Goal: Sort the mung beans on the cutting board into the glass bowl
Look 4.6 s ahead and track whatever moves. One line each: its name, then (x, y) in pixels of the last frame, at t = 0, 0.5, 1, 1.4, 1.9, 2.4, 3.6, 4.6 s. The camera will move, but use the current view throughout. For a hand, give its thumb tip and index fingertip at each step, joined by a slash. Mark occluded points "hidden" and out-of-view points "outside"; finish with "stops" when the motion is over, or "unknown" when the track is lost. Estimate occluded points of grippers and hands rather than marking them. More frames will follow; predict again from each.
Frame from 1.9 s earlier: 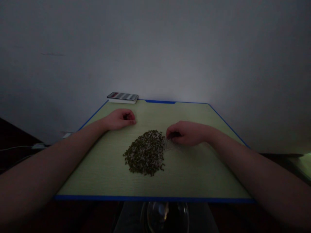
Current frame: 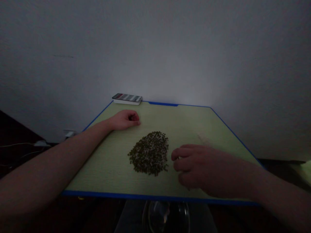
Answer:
clear plastic protractor: (179, 159) (167, 168) (188, 154) (202, 145) (173, 135) (170, 135) (175, 146) (174, 147)
right hand: (185, 180)/(190, 189) (177, 192)/(182, 193) (187, 151)/(189, 156) (199, 139)/(200, 146) (179, 133)/(177, 135) (177, 132)/(174, 133) (181, 144)/(179, 146) (180, 144)/(179, 146)

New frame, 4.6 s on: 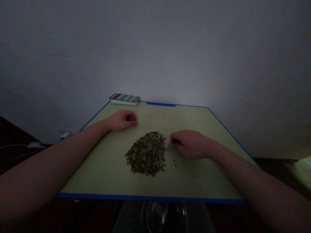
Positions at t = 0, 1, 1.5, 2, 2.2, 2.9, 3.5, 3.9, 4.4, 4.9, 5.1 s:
clear plastic protractor: (172, 147) (170, 145) (169, 146) (171, 143) (171, 142) (169, 141) (170, 142) (172, 146) (169, 143) (169, 144) (168, 145)
right hand: (177, 144)/(177, 146) (177, 142)/(176, 144) (175, 143)/(174, 145) (177, 140)/(177, 142) (178, 139)/(177, 141) (176, 138)/(175, 140) (176, 140)/(175, 142) (177, 143)/(176, 145) (176, 140)/(175, 142) (175, 141)/(174, 143) (174, 143)/(172, 145)

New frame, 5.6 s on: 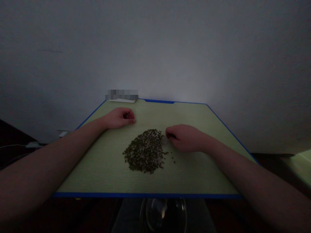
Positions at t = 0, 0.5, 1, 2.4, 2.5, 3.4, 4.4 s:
clear plastic protractor: (166, 140) (166, 144) (167, 139) (167, 146) (169, 147) (169, 150) (168, 152)
right hand: (172, 138)/(171, 141) (172, 141)/(170, 144) (173, 137)/(171, 139) (174, 142)/(172, 144) (175, 144)/(174, 146) (175, 146)/(175, 148) (173, 148)/(174, 150)

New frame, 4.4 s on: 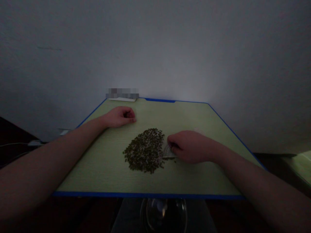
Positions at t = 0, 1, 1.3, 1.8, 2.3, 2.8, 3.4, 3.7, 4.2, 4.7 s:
clear plastic protractor: (169, 151) (169, 155) (168, 156) (170, 160) (169, 160) (169, 155) (169, 160) (169, 157) (166, 157) (165, 161)
small batch of mung beans: (169, 159) (169, 162) (169, 163) (170, 167) (170, 169) (170, 169) (170, 169) (170, 169) (170, 169) (167, 169)
right hand: (174, 147)/(174, 150) (174, 151)/(175, 153) (173, 152)/(173, 154) (175, 155)/(176, 157) (175, 153)/(176, 156) (174, 150)/(175, 153) (175, 154)/(176, 157) (174, 152)/(176, 155) (172, 153)/(173, 155) (172, 155)/(173, 158)

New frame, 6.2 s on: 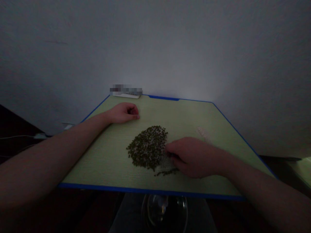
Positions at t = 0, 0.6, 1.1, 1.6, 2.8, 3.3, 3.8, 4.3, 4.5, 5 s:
clear plastic protractor: (167, 164) (184, 166) (177, 186) (182, 170) (158, 181) (165, 184) (155, 182) (156, 172) (160, 160) (142, 184)
small batch of mung beans: (166, 173) (168, 173) (162, 176) (162, 176) (156, 190) (153, 190) (149, 191) stops
right hand: (175, 159)/(175, 161) (186, 160)/(190, 164) (182, 181)/(186, 188) (185, 164)/(188, 171) (169, 181)/(166, 177) (172, 181)/(173, 184) (163, 177)/(165, 181) (163, 169)/(164, 170) (167, 161)/(167, 162) (154, 184)/(149, 180)

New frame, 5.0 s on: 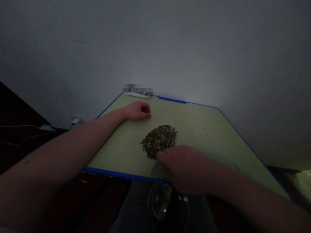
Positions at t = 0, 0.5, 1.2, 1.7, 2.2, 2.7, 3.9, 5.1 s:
clear plastic protractor: (159, 172) (169, 176) (206, 169) (194, 155) (184, 133) (181, 143) (182, 154) (185, 154)
right hand: (170, 172)/(165, 169) (180, 176)/(175, 174) (217, 176)/(209, 176) (211, 163)/(195, 155) (191, 132)/(184, 130) (189, 140)/(181, 140) (197, 173)/(183, 159) (198, 168)/(185, 157)

